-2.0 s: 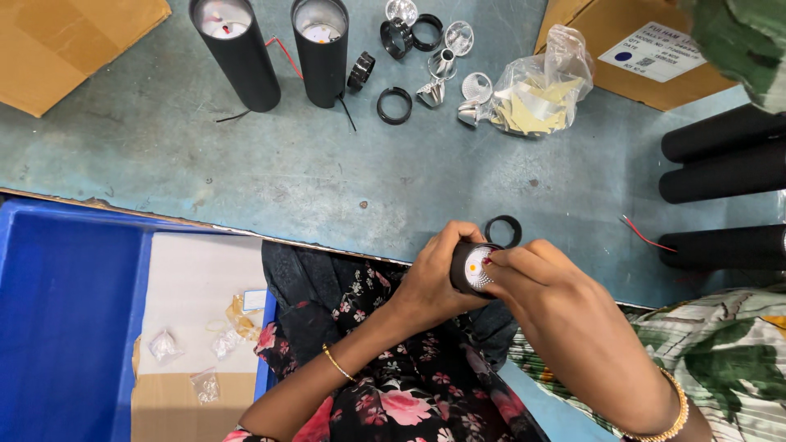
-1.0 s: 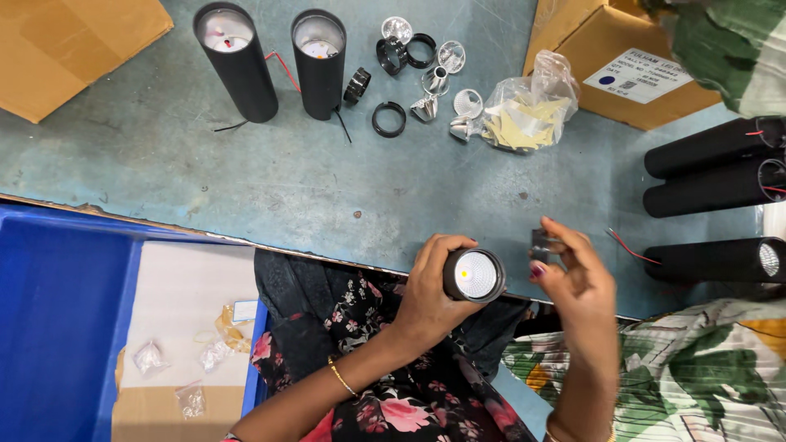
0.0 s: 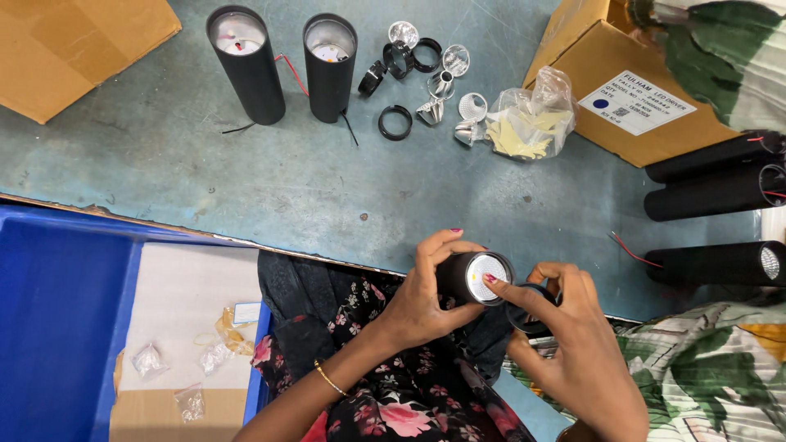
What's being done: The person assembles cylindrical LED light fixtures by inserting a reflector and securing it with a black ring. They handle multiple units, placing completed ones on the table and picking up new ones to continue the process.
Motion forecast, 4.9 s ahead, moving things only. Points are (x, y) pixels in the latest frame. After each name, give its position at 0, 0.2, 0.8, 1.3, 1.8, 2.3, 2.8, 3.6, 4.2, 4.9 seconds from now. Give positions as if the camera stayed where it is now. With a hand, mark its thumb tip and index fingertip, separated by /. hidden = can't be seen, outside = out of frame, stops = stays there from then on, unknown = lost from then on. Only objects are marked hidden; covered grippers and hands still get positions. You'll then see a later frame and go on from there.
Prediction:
black cylindrical light fixture: (473, 276) (473, 274) (474, 273) (478, 275) (478, 279) (470, 282) (471, 283) (463, 277) (434, 270) (427, 267)
black retaining ring: (532, 309) (531, 307) (546, 312) (528, 279) (510, 278) (497, 284) (489, 285) (483, 279) (474, 279) (475, 279)
left hand: (485, 308)/(455, 233) (484, 306)/(456, 233) (484, 303)/(458, 236) (492, 303)/(463, 245) (503, 301)/(467, 241) (446, 317)/(480, 226) (464, 315)/(488, 252) (465, 308)/(475, 245) (427, 317)/(448, 237) (434, 298)/(440, 240)
right hand: (508, 339)/(495, 282) (512, 338)/(490, 278) (527, 341)/(513, 272) (530, 318)/(536, 251) (505, 314)/(508, 248) (489, 319)/(492, 250) (475, 320)/(495, 254) (474, 314)/(488, 251) (459, 316)/(474, 250) (461, 311)/(474, 248)

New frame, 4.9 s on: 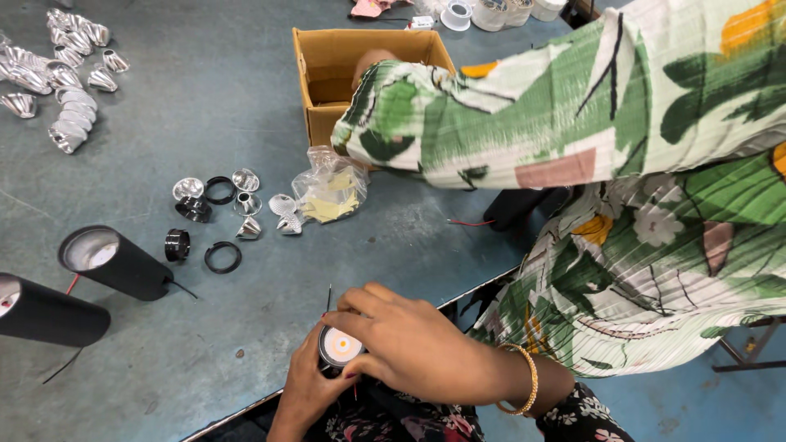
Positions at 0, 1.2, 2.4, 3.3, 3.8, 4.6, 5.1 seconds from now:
black cylindrical light fixture: (340, 347) (333, 346) (327, 349) (337, 346) (329, 351) (320, 353) (333, 351)

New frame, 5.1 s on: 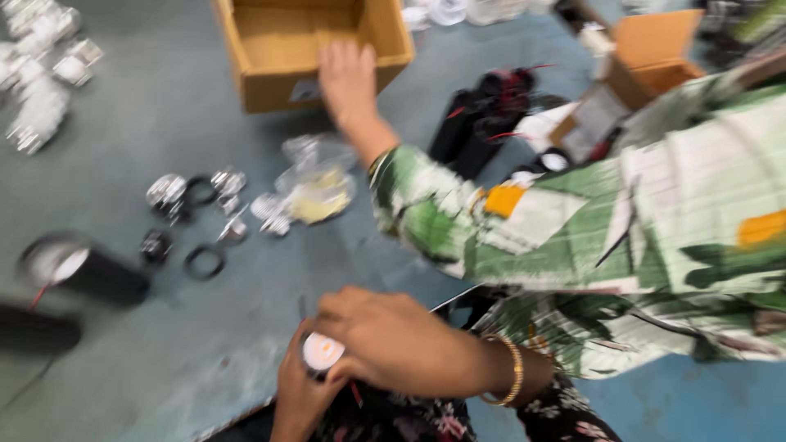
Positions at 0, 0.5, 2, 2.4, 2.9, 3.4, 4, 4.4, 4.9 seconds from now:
black cylindrical light fixture: (322, 354) (326, 346) (354, 347) (354, 348) (356, 353) (359, 350) (349, 348) (349, 336) (347, 336)
black retaining ring: (323, 350) (336, 340) (346, 350) (349, 351) (354, 354) (356, 351) (354, 347) (347, 339) (344, 337)
left hand: (354, 364)/(316, 320) (324, 393)/(320, 307) (365, 374)/(343, 311) (370, 373)/(346, 312) (371, 378)/(350, 315) (372, 372)/(352, 315) (354, 360)/(359, 313) (362, 337)/(347, 325) (359, 332)/(341, 322)
right hand: (337, 379)/(308, 327) (347, 372)/(318, 311) (373, 376)/(324, 339) (377, 375)/(330, 333) (383, 378)/(337, 341) (383, 374)/(339, 345) (379, 361)/(329, 338) (370, 358)/(326, 319) (365, 360)/(323, 315)

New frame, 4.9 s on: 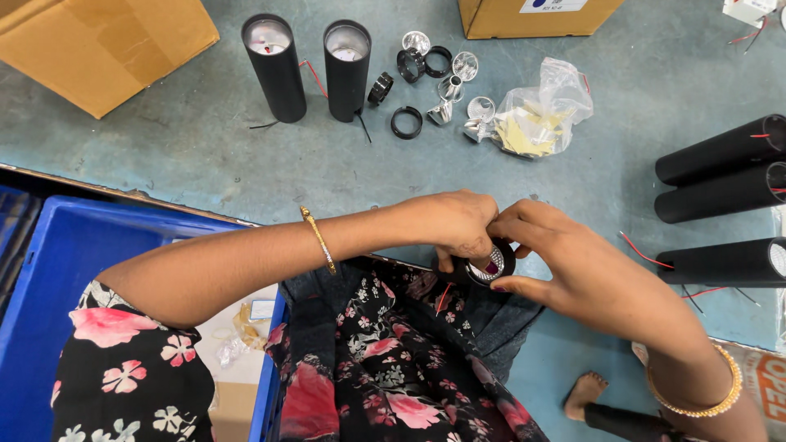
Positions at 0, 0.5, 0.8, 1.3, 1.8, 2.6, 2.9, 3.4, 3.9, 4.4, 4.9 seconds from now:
left hand: (485, 268)/(470, 249) (481, 265)/(466, 253) (480, 267)/(472, 245) (482, 267)/(477, 242) (481, 261)/(472, 243) (500, 303)/(501, 191) (497, 301)/(507, 207) (490, 304)/(502, 217) stops

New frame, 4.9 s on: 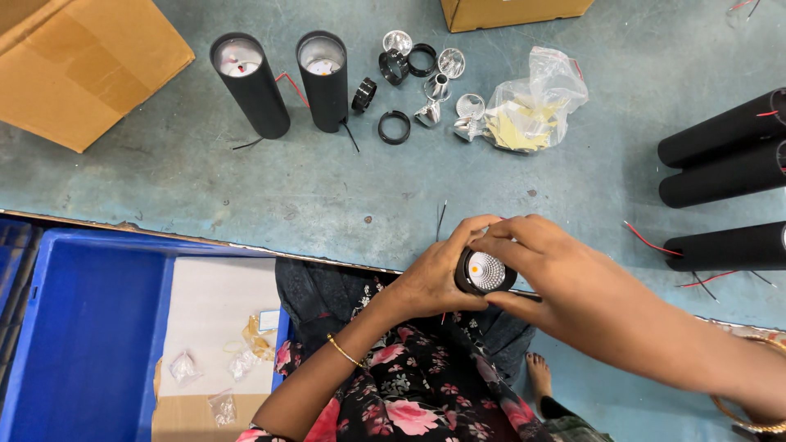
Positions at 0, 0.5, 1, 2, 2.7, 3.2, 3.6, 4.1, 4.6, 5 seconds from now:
black cylindrical light fixture: (483, 271) (483, 271) (482, 267) (467, 264) (479, 270) (481, 274) (479, 278) (482, 264) stops
left hand: (489, 306)/(494, 217) (489, 309)/(497, 223) (494, 304)/(500, 220) outside (487, 299)/(486, 240) (486, 302)/(485, 248) (489, 305)/(486, 252) (487, 292)/(484, 239) stops
right hand: (495, 305)/(473, 242) (504, 309)/(471, 243) (507, 303)/(483, 245) (490, 292)/(476, 235) (501, 304)/(481, 240) (498, 308)/(485, 250) (500, 312)/(491, 264) (498, 300)/(478, 243) stops

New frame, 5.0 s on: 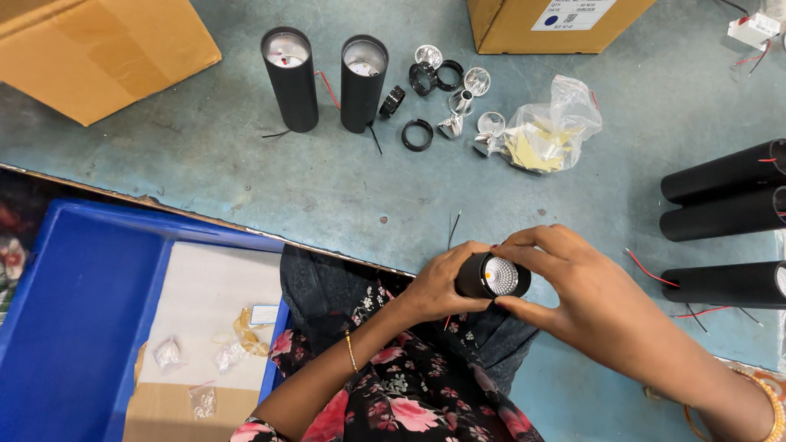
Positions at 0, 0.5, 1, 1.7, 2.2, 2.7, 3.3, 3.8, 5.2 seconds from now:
black retaining ring: (505, 275) (503, 282) (505, 276) (504, 282) (535, 242) (509, 206) (486, 174) stops
black retaining ring: (416, 135) (416, 135) (416, 135) (416, 135) (416, 135) (416, 135) (499, 204) (518, 231) (504, 280)
left hand: (492, 304)/(492, 252) (489, 310)/(490, 259) (488, 306)/(490, 251) (486, 312)/(490, 259) (484, 306)/(488, 257) (487, 295)/(487, 250) (484, 299)/(486, 253) (475, 303)/(478, 257) (483, 311)/(487, 258)
right hand: (503, 308)/(494, 252) (501, 318)/(486, 260) (505, 312)/(488, 256) (504, 316)/(495, 261) (529, 273)/(527, 217) (407, 155)/(409, 103) (492, 218)/(504, 202) (517, 258)/(502, 218) (513, 319)/(486, 253)

